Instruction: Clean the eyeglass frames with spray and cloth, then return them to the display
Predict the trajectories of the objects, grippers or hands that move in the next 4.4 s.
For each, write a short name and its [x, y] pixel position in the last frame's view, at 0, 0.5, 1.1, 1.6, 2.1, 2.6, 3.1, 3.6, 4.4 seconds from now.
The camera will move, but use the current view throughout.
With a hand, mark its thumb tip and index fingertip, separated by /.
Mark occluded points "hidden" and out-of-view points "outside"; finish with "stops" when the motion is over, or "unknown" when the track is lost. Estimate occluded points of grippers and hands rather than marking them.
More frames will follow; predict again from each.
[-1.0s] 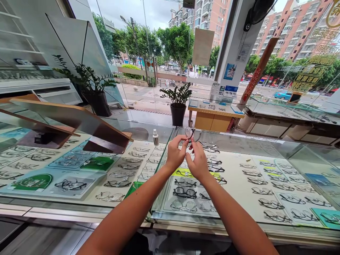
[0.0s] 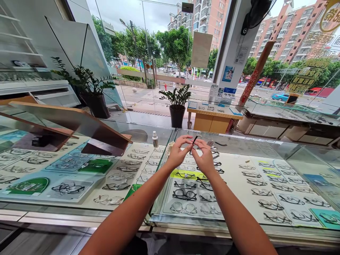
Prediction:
thin-rimmed eyeglasses with dark temples: [194, 142] [197, 141] [202, 139] [204, 137] [197, 143] [192, 146] [202, 142] stops
small clear spray bottle: [155, 140] [155, 140] [154, 138] [161, 135] [179, 143] [183, 145] [185, 149] [188, 151] [150, 138]
left hand: [192, 145]/[192, 146] [194, 146]/[196, 147] [159, 138]/[146, 132] [163, 130]/[166, 135] [176, 134]/[183, 147] [186, 140]/[186, 149] [187, 140]/[189, 152] [191, 144]/[189, 154] [154, 140]/[151, 137]
right hand: [193, 149]/[191, 142] [194, 148]/[191, 145] [199, 145]/[195, 142] [202, 143]/[196, 144] [195, 146]/[190, 152] [191, 149]/[185, 155] [201, 142]/[194, 147] [204, 140]/[197, 145] [204, 140]/[197, 144]

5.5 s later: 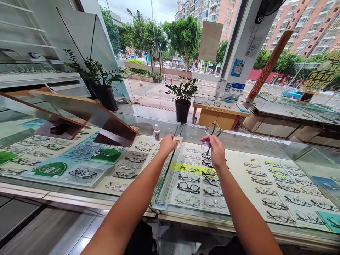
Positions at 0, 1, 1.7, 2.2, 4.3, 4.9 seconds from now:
thin-rimmed eyeglasses with dark temples: [210, 138] [209, 137] [208, 137] [200, 141] [195, 144] [196, 143]
beige cleaning cloth: [178, 140] [189, 136] [192, 135] [191, 135] [199, 136] [200, 135]
left hand: [178, 143]/[175, 139] [183, 136]/[186, 133] [189, 136]/[193, 131] [184, 126]/[192, 130] [194, 131]/[195, 140] [198, 137]/[198, 137]
right hand: [210, 136]/[204, 140] [210, 136]/[202, 140] [208, 136]/[202, 142] [200, 141]/[195, 147] [195, 144]/[192, 151] [196, 144]/[193, 150]

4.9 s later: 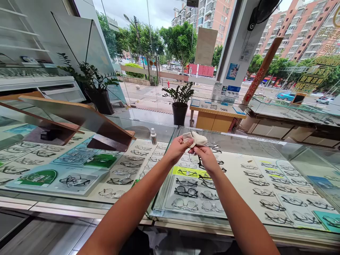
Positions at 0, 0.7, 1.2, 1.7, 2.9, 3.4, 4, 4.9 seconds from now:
thin-rimmed eyeglasses with dark temples: [193, 147] [192, 148] [199, 144] [195, 152] [200, 146] stops
beige cleaning cloth: [195, 139] [194, 139] [188, 135] [189, 157] [198, 153] [199, 158] [198, 154] [194, 152]
left hand: [194, 140]/[194, 140] [190, 136]/[193, 140] [183, 131]/[188, 133] [189, 153]/[190, 158] [200, 150]/[201, 155] [201, 150]/[197, 158] [202, 148]/[199, 155] [199, 152]/[200, 154]
right hand: [193, 147]/[190, 154] [191, 148]/[189, 153] [200, 144]/[196, 150] [202, 157]/[201, 162] [200, 145]/[198, 149] stops

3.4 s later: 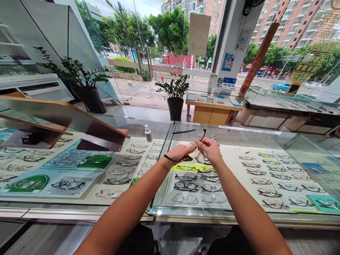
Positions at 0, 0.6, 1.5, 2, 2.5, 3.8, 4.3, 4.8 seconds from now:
beige cleaning cloth: [196, 153] [195, 149] [190, 148] [192, 148] [189, 137] [194, 139] stops
left hand: [198, 145]/[195, 154] [198, 143]/[196, 151] [196, 147]/[198, 149] [196, 144]/[198, 150] [184, 131]/[191, 135] [191, 142]/[193, 142] [193, 142]/[192, 140] [189, 134]/[193, 142]

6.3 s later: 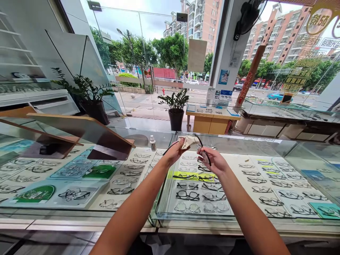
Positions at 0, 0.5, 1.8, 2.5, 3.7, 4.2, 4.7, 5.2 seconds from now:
thin-rimmed eyeglasses with dark temples: [200, 148] [195, 153] [189, 162] [193, 141] [197, 145] [198, 144] [205, 141] [200, 139]
beige cleaning cloth: [189, 142] [182, 141] [185, 159] [190, 148] [194, 151] [192, 149] [184, 149] hidden
left hand: [184, 138]/[189, 139] [177, 135]/[182, 139] [182, 148]/[188, 156] [192, 146]/[194, 147] [195, 145]/[195, 151] [195, 144]/[195, 150] [179, 137]/[181, 146] [192, 147]/[183, 132]
right hand: [203, 148]/[202, 150] [205, 155]/[206, 158] [195, 161]/[196, 164] [198, 139]/[199, 141] [198, 145]/[198, 148] [198, 144]/[197, 147] [206, 141]/[204, 143] [206, 143]/[204, 146]

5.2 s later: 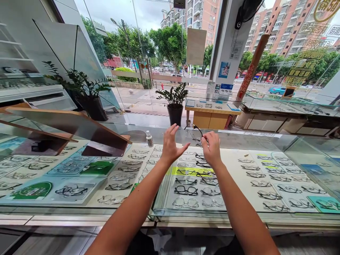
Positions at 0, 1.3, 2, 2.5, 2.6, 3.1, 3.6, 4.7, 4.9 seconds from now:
thin-rimmed eyeglasses with dark temples: [198, 134] [192, 133] [197, 105] [197, 104] [198, 104] [199, 104] stops
left hand: [189, 143]/[179, 127] [190, 134]/[179, 124] [191, 112]/[178, 95] [192, 111]/[174, 95] [192, 111]/[173, 94] [192, 112]/[174, 95] [193, 113]/[174, 96] [194, 112]/[177, 96] [195, 112]/[178, 96]
right hand: [204, 138]/[201, 141] [197, 135]/[204, 127] [206, 112]/[219, 98] [206, 111]/[217, 98] [206, 112]/[217, 98] [207, 112]/[218, 98] [208, 112]/[220, 97] [209, 112]/[223, 97] [209, 111]/[226, 96]

